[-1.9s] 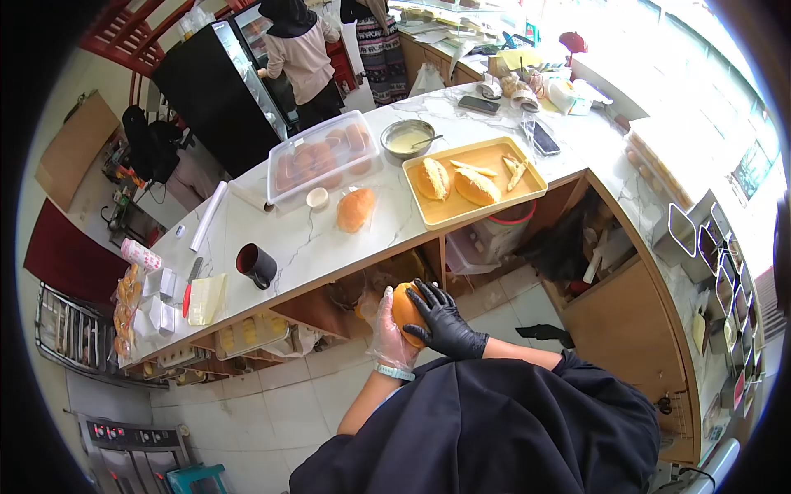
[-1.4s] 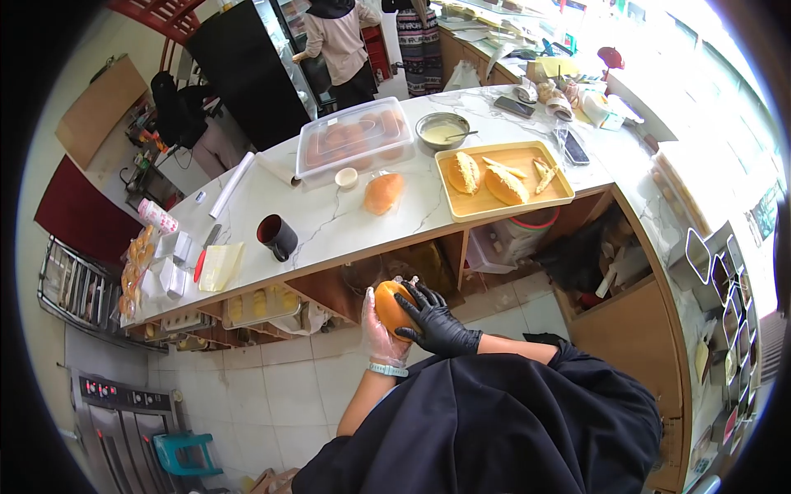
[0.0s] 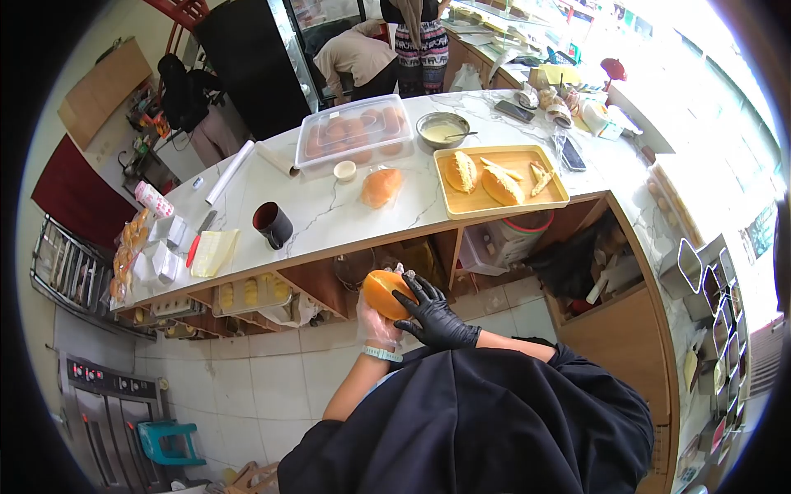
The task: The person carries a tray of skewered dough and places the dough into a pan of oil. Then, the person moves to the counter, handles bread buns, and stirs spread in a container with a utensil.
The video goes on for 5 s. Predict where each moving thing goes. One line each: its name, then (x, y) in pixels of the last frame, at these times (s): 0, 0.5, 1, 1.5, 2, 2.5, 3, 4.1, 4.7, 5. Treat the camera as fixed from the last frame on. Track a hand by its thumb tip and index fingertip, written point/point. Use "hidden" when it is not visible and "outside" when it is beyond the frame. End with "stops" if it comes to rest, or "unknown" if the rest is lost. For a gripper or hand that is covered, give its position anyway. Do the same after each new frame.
split bread bun without topping: (387, 294) (390, 287) (389, 288) (372, 302) (344, 314) (286, 306) (173, 377) (266, 359) (219, 366) (214, 356)
left hand: (365, 285)/(388, 272) (363, 275)/(391, 259) (362, 276)/(390, 261) (340, 292)/(366, 272) (315, 314)/(335, 290) (280, 302)/(271, 291) (164, 362)/(149, 410) (291, 316)/(246, 284) (225, 370)/(186, 367) (222, 355)/(184, 368)
right hand: (401, 324)/(397, 291) (415, 307)/(422, 267) (432, 307)/(417, 285) (406, 321)/(389, 309) (379, 332)/(363, 320) (389, 329)/(382, 313) (394, 335)/(388, 323) (268, 321)/(256, 332) (358, 316)/(346, 328) (364, 334)/(355, 351)

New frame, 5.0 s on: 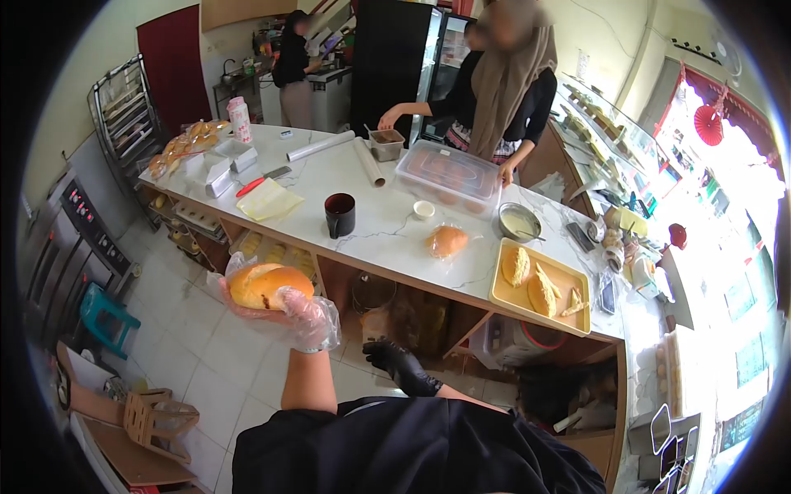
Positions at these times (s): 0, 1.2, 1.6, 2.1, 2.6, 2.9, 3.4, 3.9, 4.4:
split bread bun without topping: (268, 287) (259, 286) (240, 291) (400, 300) (489, 333) (558, 322) (567, 308) (572, 297) (573, 300)
metal container of brown spread: (386, 143) (386, 143) (386, 143) (386, 143) (386, 143) (386, 143) (386, 143) (438, 167) (473, 149)
metal spoon: (370, 131) (370, 131) (370, 131) (370, 131) (370, 131) (370, 131) (370, 131) (370, 131) (454, 140)
clear plastic wrap cover: hidden hidden hidden hidden hidden hidden (409, 187) (394, 191) (431, 188)
left hand: (284, 291)/(223, 276) (271, 286)/(215, 273) (253, 290)/(207, 278) (387, 278)/(400, 264) (503, 301)/(506, 291) (515, 279)/(515, 271) (408, 211)/(394, 218) (381, 198)/(381, 207) (413, 198)/(408, 201)
right hand: (370, 352)/(352, 361) (379, 349)/(360, 360) (457, 290)/(472, 268) (443, 302)/(422, 297) (521, 334)/(506, 328) (577, 317)/(573, 315) (582, 301)/(593, 296) (578, 286)/(585, 280) (489, 248)/(489, 239)

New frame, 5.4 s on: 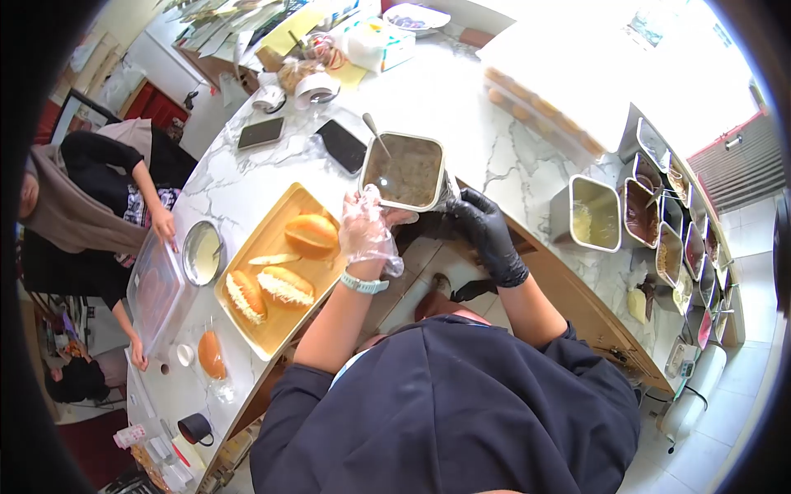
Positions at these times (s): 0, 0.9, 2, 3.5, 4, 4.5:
metal container of brown spread: (404, 172) (476, 135) (498, 141) (498, 141) (498, 141) (498, 132)
metal spoon: (376, 133) (462, 128) (462, 128) (462, 128) hidden hidden
clear plastic wrap cover: (409, 172) (486, 126) (461, 150) hidden hidden hidden
left hand: (374, 190)/(372, 190) (463, 145)/(448, 142) (417, 138)/(429, 150) (394, 300)/(395, 300) (462, 211)/(430, 175) (487, 162)/(464, 130)
right hand: (454, 203)/(447, 203) (497, 116)/(491, 110) (487, 150)/(487, 139) (438, 228)/(434, 214) (455, 112)/(455, 99) (469, 140)/(462, 133)

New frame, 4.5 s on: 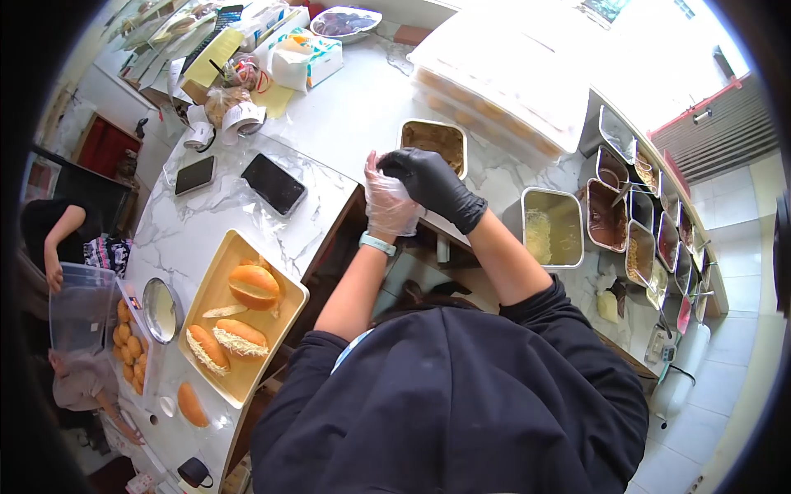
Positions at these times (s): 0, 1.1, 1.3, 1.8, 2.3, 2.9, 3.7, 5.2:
metal container of brown spread: (434, 148) (440, 190) (444, 187) (449, 181) (455, 179) (455, 181) (447, 177) (453, 170)
metal spoon: hidden (456, 168) (460, 176) (463, 177) (450, 196) (482, 175) (454, 158) hidden
left hand: (424, 186)/(393, 154) (414, 197)/(408, 191) (425, 195)/(419, 185) (436, 196)/(422, 176) (438, 197)/(424, 178) (441, 201)/(422, 179) (436, 194)/(422, 173) (432, 191)/(422, 171)
right hand: (395, 170)/(387, 162) (479, 119)/(467, 118) (492, 123)/(480, 141) (491, 159)/(491, 181) (452, 216)/(451, 225) (518, 151)/(512, 171) (470, 132)/(473, 157) (447, 208)/(456, 208)

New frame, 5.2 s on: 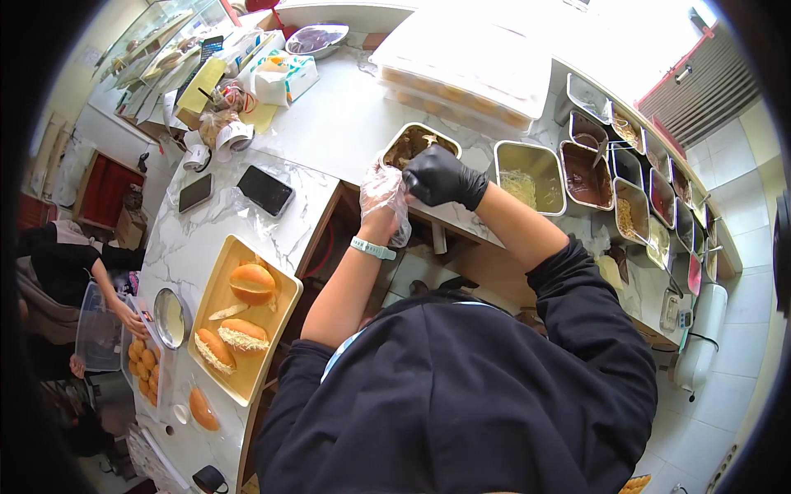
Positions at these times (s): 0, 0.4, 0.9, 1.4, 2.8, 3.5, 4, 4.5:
metal spoon: hidden (416, 160) hidden hidden (434, 148) hidden hidden hidden
right hand: (408, 181)/(418, 180) (420, 126)/(424, 143) (394, 197)/(403, 195) (399, 155)/(412, 165) (452, 119)/(457, 145) (433, 129)/(437, 153) (426, 130)/(431, 153) (445, 119)/(450, 144)

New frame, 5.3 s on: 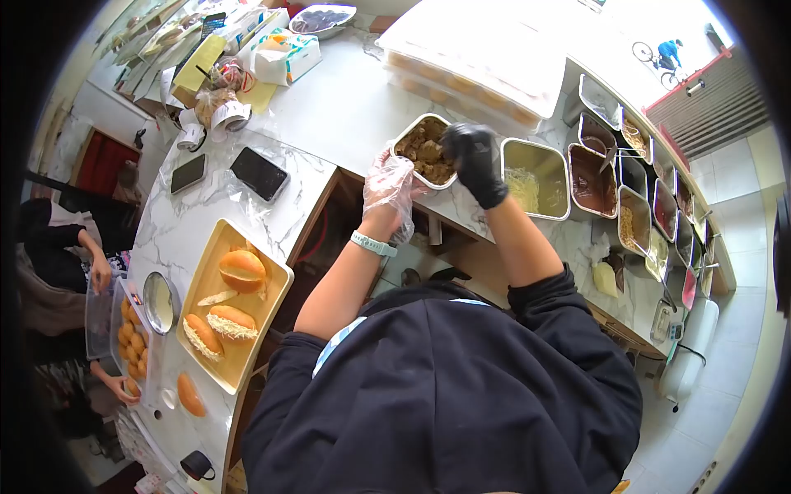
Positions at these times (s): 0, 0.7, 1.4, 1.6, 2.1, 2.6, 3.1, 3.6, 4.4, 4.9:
left hand: (412, 162)/(399, 146) (414, 164)/(398, 147) (407, 171)/(393, 149) (393, 181)/(381, 163) (336, 302)/(333, 251) outside outside outside outside outside
right hand: (451, 129)/(451, 154) (457, 123)/(454, 149) (437, 125)/(443, 150) (444, 133)/(443, 151) (340, 242)/(333, 232) outside outside outside outside outside

